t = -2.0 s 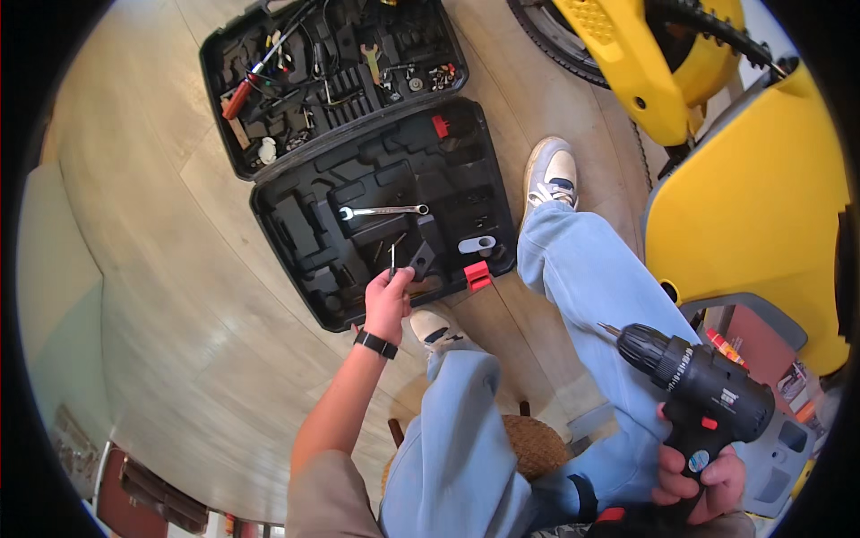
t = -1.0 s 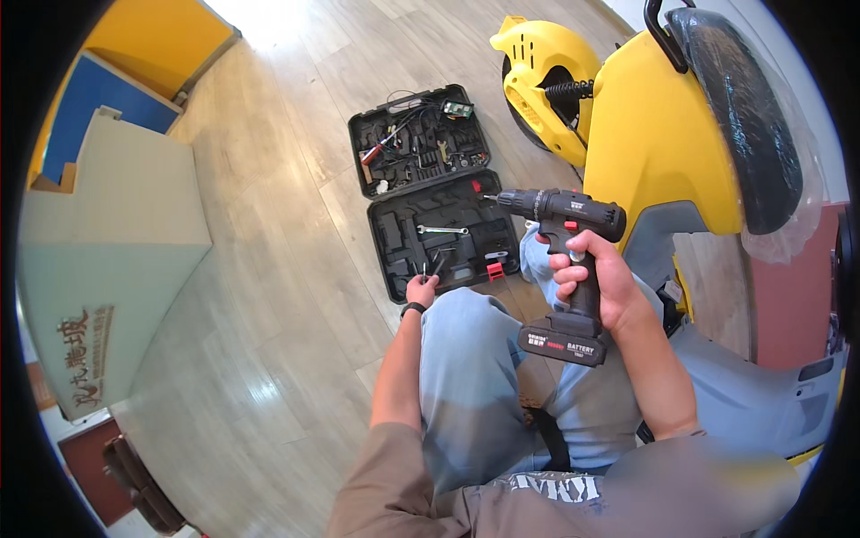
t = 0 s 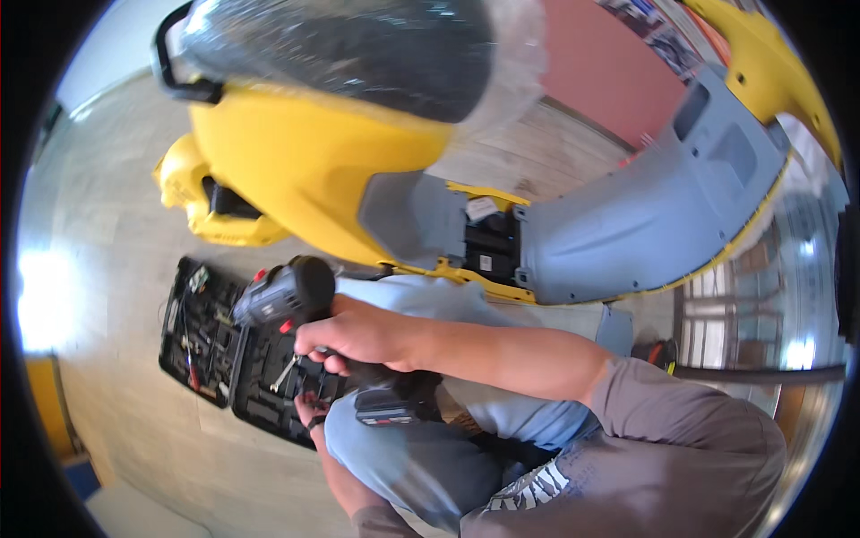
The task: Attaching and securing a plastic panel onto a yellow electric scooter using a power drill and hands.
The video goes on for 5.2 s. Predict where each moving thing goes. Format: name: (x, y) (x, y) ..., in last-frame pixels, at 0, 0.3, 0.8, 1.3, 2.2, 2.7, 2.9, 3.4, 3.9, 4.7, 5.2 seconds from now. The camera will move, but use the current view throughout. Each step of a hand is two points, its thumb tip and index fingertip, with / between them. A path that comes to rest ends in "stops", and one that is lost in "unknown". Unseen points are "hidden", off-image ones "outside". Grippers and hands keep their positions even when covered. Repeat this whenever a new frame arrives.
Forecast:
black cordless drill: (293, 303) (296, 295) (302, 315) (324, 289) (346, 273) (402, 295) (538, 357) (682, 427) (661, 396) (636, 362) (592, 376)
small black plastic part: (300, 384) (300, 384) (300, 384) hidden hidden (283, 411) (345, 471) (632, 476) (605, 371) (609, 287) (627, 302)
thin metal hex key: (301, 410) (302, 417) (303, 428) (303, 428) (303, 428) hidden hidden hidden hidden hidden hidden
small black screw: hidden hidden hidden hidden hidden (260, 375) (293, 409) (611, 415) hidden hidden hidden
left hand: (298, 389)/(304, 391) (286, 405)/(292, 405) (310, 396)/(307, 391) (329, 352)/(326, 356) (326, 336)/(323, 335) (255, 380)/(260, 375) (283, 418)/(289, 404) (608, 419)/(613, 402) (597, 330)/(595, 332) (596, 253)/(601, 263) (618, 271)/(621, 274)
right hand: (297, 347)/(301, 349) (296, 338)/(302, 344) (318, 340)/(312, 340) (341, 322)/(333, 321) (360, 312)/(349, 310) (411, 350)/(390, 345) (534, 437)/(513, 426) (674, 454)/(686, 400) (657, 417)/(666, 385) (635, 384)/(640, 352) (591, 390)/(605, 367)

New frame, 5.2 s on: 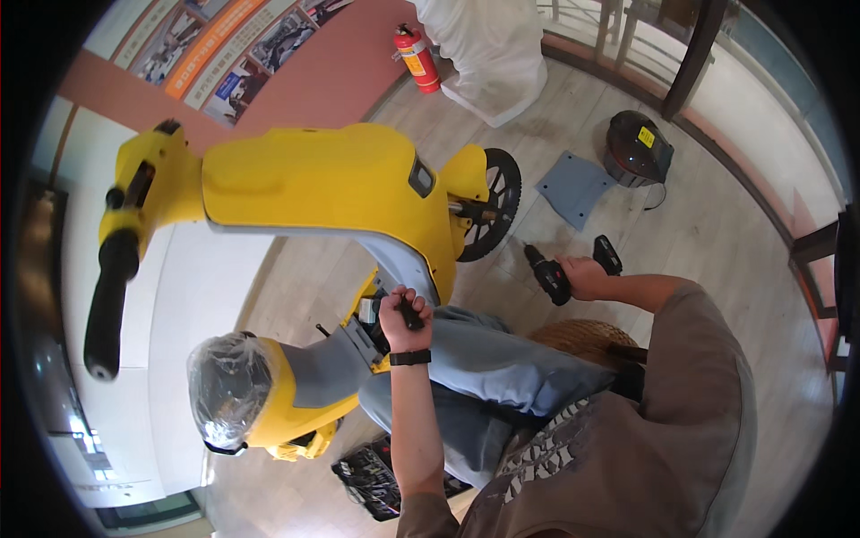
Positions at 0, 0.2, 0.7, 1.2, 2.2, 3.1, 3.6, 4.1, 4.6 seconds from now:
black cordless drill: (554, 278) (561, 275) (568, 302) (571, 305) hidden hidden hidden hidden hidden
small black plastic part: (408, 315) (405, 301) (369, 279) (367, 272) (348, 229) hidden hidden hidden hidden
yellow scooter front panel: (343, 182) (343, 182) (343, 182) (343, 182) (342, 178) (341, 192) (339, 196) (319, 190) (307, 192)
left hand: (396, 292)/(400, 290) (385, 273)/(392, 280) (318, 242)/(339, 259) (334, 240)/(342, 255) (362, 207)/(343, 238) (319, 195)/(307, 230) (314, 194)/(309, 216) (327, 199)/(309, 224) (325, 212)/(309, 226)
right hand: (567, 286)/(557, 258) (579, 286)/(568, 261) (583, 311)/(576, 286) (574, 313)/(577, 292) (259, 214)/(209, 195) (248, 208)/(221, 185) (244, 210)/(221, 178) (247, 227)/(216, 181) (251, 233)/(211, 188)

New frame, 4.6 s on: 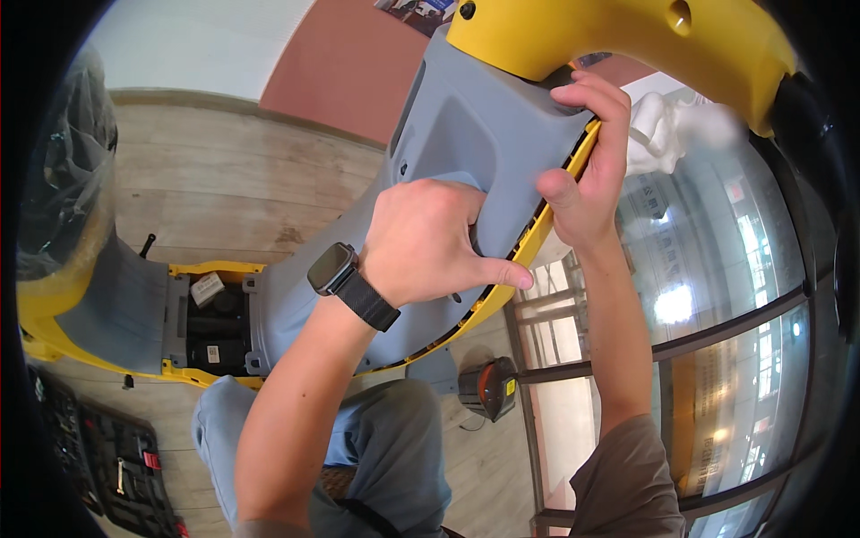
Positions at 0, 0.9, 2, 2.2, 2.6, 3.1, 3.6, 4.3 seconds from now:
left hand: (525, 290)/(446, 240) (535, 285)/(453, 242) (531, 245)/(466, 223) (532, 248)/(468, 228) (534, 249)/(464, 229) (522, 272)/(471, 214) (527, 264)/(477, 214) (519, 249)/(472, 217)
right hand: (522, 194)/(559, 89) (553, 207)/(569, 82) (516, 180)/(574, 99) (518, 179)/(573, 101) (521, 176)/(577, 100) (524, 175)/(580, 99) (531, 172)/(582, 106) (514, 202)/(503, 158)

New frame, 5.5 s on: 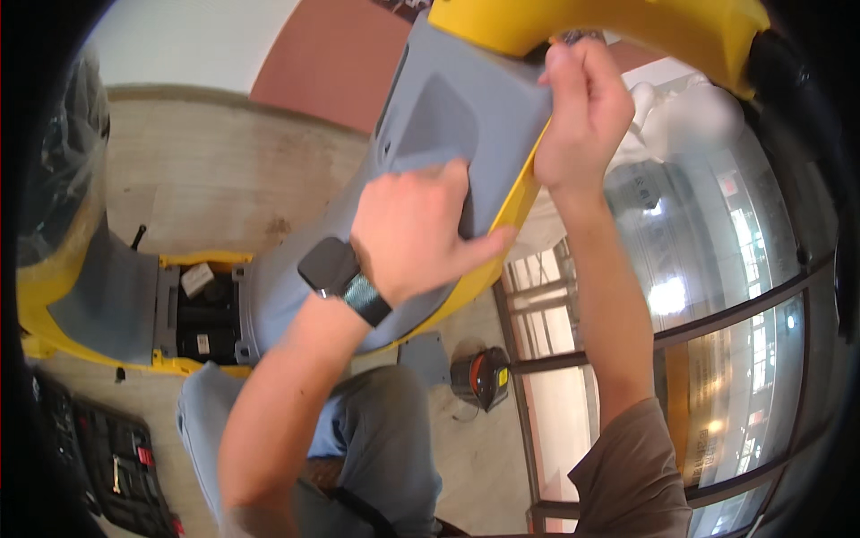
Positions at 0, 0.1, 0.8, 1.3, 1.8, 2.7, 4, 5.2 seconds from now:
yellow scooter front panel: (508, 222) (504, 226) (492, 259) (489, 259) (495, 244) (502, 243) (288, 143) (334, 152)
left hand: (498, 233)/(440, 202) (500, 233)/(440, 203) (505, 209)/(453, 189) (506, 210)/(444, 186) (365, 229)/(341, 234) (314, 368)/(283, 360) (251, 374)/(235, 363) (279, 366)/(250, 352)
right hand: (549, 54)/(552, 86) (575, 64)/(557, 67) (358, 346)/(362, 317) (351, 358)/(349, 330) (334, 347)/(324, 321) (307, 342)/(301, 317) (306, 372)/(317, 351) (355, 350)/(332, 338)

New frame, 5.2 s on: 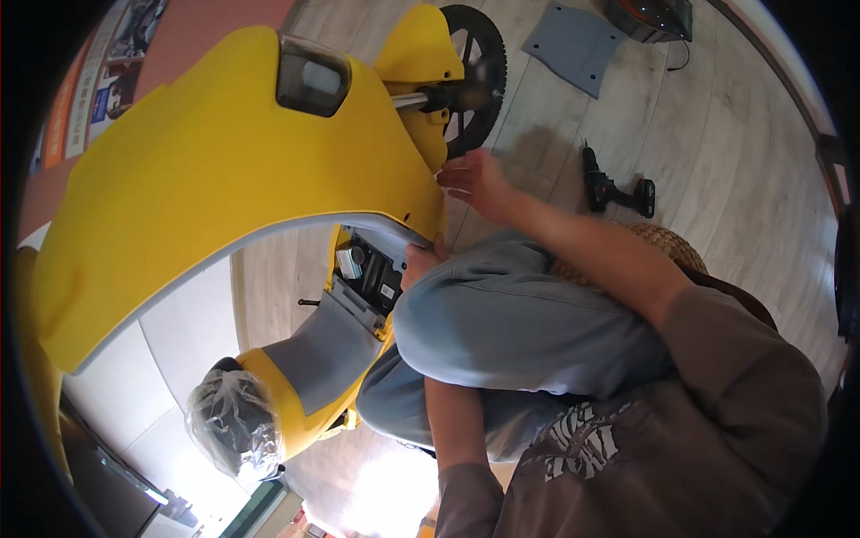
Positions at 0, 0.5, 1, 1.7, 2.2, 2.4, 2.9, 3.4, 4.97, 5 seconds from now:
yellow scooter front panel: (228, 161) (224, 183) (225, 194) (223, 175) (177, 187) (190, 176) (272, 100) (295, 116) (382, 187) (380, 186)
left hand: (440, 236)/(417, 252) (440, 238)/(416, 255) (442, 238)/(417, 255) (437, 242)/(408, 261) (358, 180)/(347, 215) (370, 170)/(348, 219) (371, 162)/(355, 213) (422, 194)/(376, 224) (417, 216)/(385, 240) (416, 217)/(385, 239)
right hand: (464, 152)/(442, 164) (445, 190)/(444, 205) (437, 185)/(426, 194) (435, 181)/(433, 183) (393, 130)/(377, 140) (383, 155)/(370, 128) (386, 155)/(382, 119) (382, 159)/(381, 119) (401, 223)/(398, 149) (401, 223)/(400, 149)

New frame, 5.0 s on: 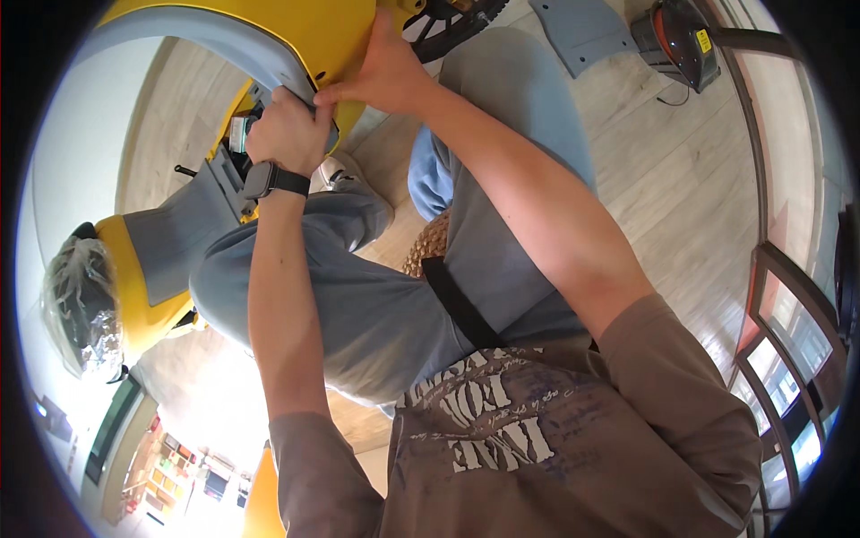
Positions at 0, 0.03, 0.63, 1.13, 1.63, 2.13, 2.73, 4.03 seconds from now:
yellow scooter front panel: (316, 27) (315, 26) (269, 3) outside stops
left hand: (335, 91)/(288, 109) (334, 91)/(288, 108) (302, 107)/(314, 124) (313, 110)/(334, 113) (337, 97)/(274, 104) (338, 91)/(266, 76) stops
right hand: (315, 88)/(355, 10) (315, 88)/(356, 11) (310, 94)/(358, 1) (340, 126)/(336, 111) (330, 91)/(335, 75) (320, 95)/(328, 77) (322, 84)/(333, 73) (323, 82)/(335, 80)

